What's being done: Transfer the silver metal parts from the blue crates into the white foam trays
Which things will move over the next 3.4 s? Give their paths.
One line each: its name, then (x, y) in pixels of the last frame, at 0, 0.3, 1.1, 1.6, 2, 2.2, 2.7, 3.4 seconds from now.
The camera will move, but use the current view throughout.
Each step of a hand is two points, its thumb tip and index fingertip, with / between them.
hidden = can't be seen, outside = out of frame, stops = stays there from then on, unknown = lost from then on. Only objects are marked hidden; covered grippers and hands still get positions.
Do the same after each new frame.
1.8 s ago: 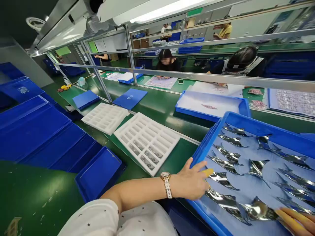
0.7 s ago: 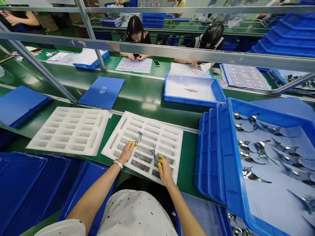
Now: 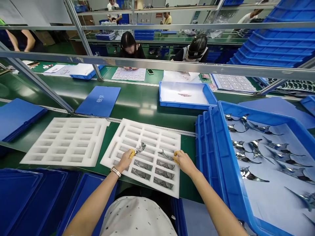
silver metal part: (166, 155) (163, 158) (160, 161) (159, 162) stops
silver metal part: (140, 149) (137, 152) (134, 155) (135, 156) (141, 152) (158, 158) (165, 151) (157, 155)
left hand: (133, 153)/(135, 155) (130, 156)/(132, 158) (127, 158)/(129, 160) (127, 158)/(129, 161) (132, 153)/(131, 157) (146, 156)/(144, 159) (144, 147)/(147, 143) (137, 155)/(141, 146)
right hand: (176, 159)/(174, 161) (173, 160)/(174, 165) (170, 163)/(170, 167) unknown

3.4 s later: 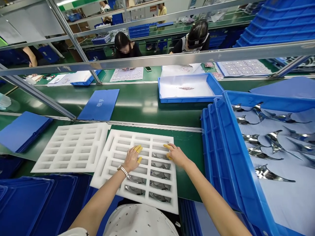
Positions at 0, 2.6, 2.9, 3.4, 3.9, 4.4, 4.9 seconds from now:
silver metal part: (160, 156) (163, 162) stops
silver metal part: hidden (182, 158) (160, 148) (162, 148) (163, 150) (163, 156) (163, 156)
silver metal part: (270, 174) (163, 133) (138, 144) (139, 148) (143, 151) (161, 141) (162, 141)
left hand: (140, 157)/(143, 147) (161, 142)/(163, 143) (135, 152)/(137, 151) (135, 155)/(137, 152) (137, 156)/(139, 156) (147, 141)/(148, 143) (142, 149)/(144, 142)
right hand: (172, 156)/(169, 160) (188, 169)/(181, 163) (169, 149)/(167, 151) (173, 150)/(171, 153) (171, 148)/(169, 151) (170, 143)/(169, 145) (171, 142)/(168, 144)

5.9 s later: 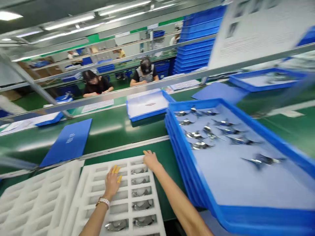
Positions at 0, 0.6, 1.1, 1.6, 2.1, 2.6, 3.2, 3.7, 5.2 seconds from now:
silver metal part: (256, 162) (268, 165) (207, 183) (159, 198) (119, 209) (117, 212) stops
silver metal part: (201, 146) (201, 146) (210, 144) (101, 185) (104, 197) (111, 201) (111, 197) (114, 201) (114, 201)
silver metal part: (195, 136) (195, 136) hidden hidden hidden hidden hidden hidden (140, 141)
left hand: (118, 176)/(120, 168) (190, 144)/(189, 142) (197, 145)/(196, 144) (99, 191)/(100, 196) (99, 206)/(101, 210) (107, 201)/(107, 206) (105, 190)/(108, 192) (104, 193)/(109, 191) (138, 146)/(140, 146)
right hand: (146, 163)/(144, 162) (300, 165)/(280, 162) unknown

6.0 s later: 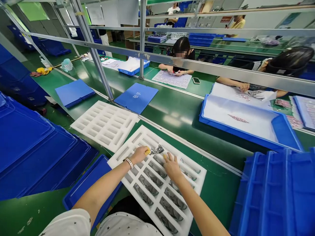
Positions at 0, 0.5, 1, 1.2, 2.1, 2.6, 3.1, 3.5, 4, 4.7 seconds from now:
silver metal part: (157, 150) (167, 157) (165, 155) (167, 156) (167, 156) (167, 156) (167, 156) (167, 156) hidden hidden
silver metal part: hidden hidden hidden hidden outside outside outside (173, 151) (169, 152) (167, 156)
silver metal part: hidden hidden hidden hidden outside outside outside (153, 147) (147, 149) (148, 151)
left hand: (148, 151)/(149, 154) (156, 150)/(158, 152) (157, 148)/(158, 148) (159, 151)/(159, 147) outside outside (272, 176)/(283, 179) (141, 145)/(145, 143) (139, 149)/(141, 148) (139, 150)/(142, 149)
right hand: (169, 167)/(166, 169) (176, 163)/(174, 164) (176, 162)/(171, 162) (173, 161)/(169, 162) outside unknown

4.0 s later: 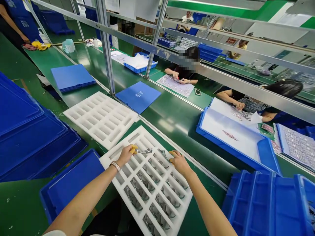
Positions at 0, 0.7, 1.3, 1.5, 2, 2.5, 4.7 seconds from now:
silver metal part: (144, 151) (144, 153) (147, 153) (150, 148) (148, 141) (148, 145) hidden
left hand: (135, 149)/(138, 148) (136, 150)/(138, 149) (137, 150)/(140, 150) (139, 146)/(143, 146) (139, 139)/(141, 136) (137, 142)/(139, 142) (147, 142)/(149, 143)
right hand: (175, 161)/(171, 163) (168, 167)/(167, 170) (169, 165)/(167, 168) (162, 154)/(160, 153) (159, 144)/(156, 146) (157, 145)/(156, 147) unknown

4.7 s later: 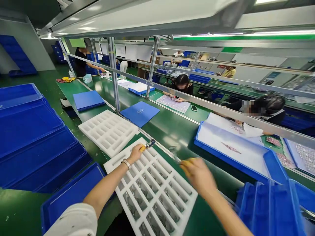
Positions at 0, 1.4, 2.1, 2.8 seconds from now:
silver metal part: (150, 144) (141, 158) (139, 161) hidden
left hand: (144, 148)/(146, 150) (135, 152)/(134, 154) (131, 151)/(134, 152) unknown

